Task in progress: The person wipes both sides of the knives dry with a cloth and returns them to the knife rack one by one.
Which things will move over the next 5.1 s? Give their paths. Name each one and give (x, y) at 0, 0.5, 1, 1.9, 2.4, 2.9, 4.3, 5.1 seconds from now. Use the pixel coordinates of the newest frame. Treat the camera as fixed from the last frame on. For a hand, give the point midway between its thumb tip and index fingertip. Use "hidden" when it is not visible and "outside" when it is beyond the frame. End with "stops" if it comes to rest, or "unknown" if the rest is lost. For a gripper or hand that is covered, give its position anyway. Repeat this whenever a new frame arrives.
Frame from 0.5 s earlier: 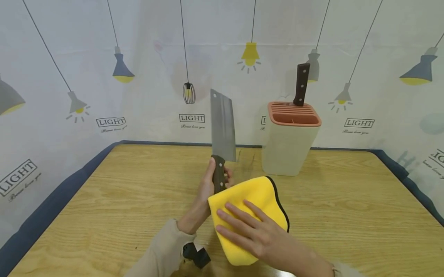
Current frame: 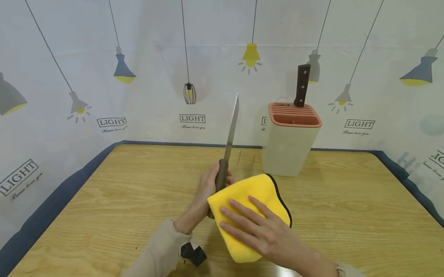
yellow cloth with black trim: (250, 215) (257, 206) (265, 196) (261, 185) (261, 189) (263, 200) (263, 200) (264, 184)
left hand: (226, 168) (232, 176) (231, 172) (233, 166) stops
right hand: (231, 220) (239, 207) (246, 195) (240, 183) (239, 191) (240, 205) (244, 208) (244, 190)

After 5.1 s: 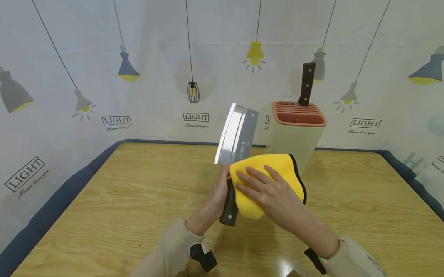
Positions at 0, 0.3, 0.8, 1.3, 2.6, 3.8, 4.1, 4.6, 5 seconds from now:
steel cleaver with dark handle: (233, 153) (235, 153) (233, 153) (231, 154) (229, 152) (240, 161) (239, 169) (245, 176) (250, 181)
yellow cloth with black trim: (268, 184) (270, 181) (269, 187) (268, 197) (264, 216) (272, 188) (279, 181) (290, 169) (300, 158)
left hand: (235, 166) (237, 164) (236, 165) (235, 167) (235, 163) (251, 182) (248, 196) (250, 197) (252, 204)
right hand: (247, 189) (249, 182) (249, 190) (248, 203) (244, 228) (255, 190) (260, 183) (269, 170) (278, 156)

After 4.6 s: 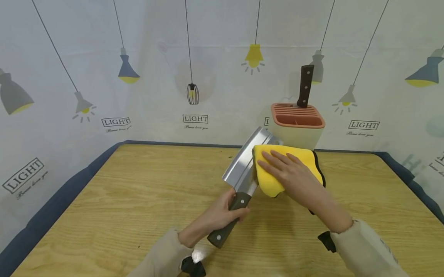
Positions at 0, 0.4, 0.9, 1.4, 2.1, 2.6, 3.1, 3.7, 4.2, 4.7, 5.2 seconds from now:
steel cleaver with dark handle: (244, 177) (250, 182) (249, 184) (239, 184) (239, 177) (227, 170) (231, 170) (233, 170) (235, 171) (242, 177) (249, 178)
yellow cloth with black trim: (289, 170) (299, 158) (288, 162) (270, 171) (293, 174) (302, 197) (300, 205) (298, 209) stops
left hand: (249, 198) (251, 205) (252, 208) (253, 205) (240, 204) (230, 196) (233, 196) (234, 196) (239, 196) (248, 201) (246, 190)
right hand: (268, 171) (277, 157) (267, 162) (250, 174) (274, 172) (283, 191) (286, 202) (278, 216) (251, 194) (238, 190) (248, 180)

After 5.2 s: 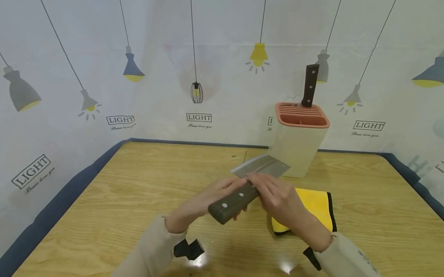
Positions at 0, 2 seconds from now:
steel cleaver with dark handle: (253, 177) (263, 65)
left hand: (250, 189) (283, 35)
right hand: (252, 179) (316, 123)

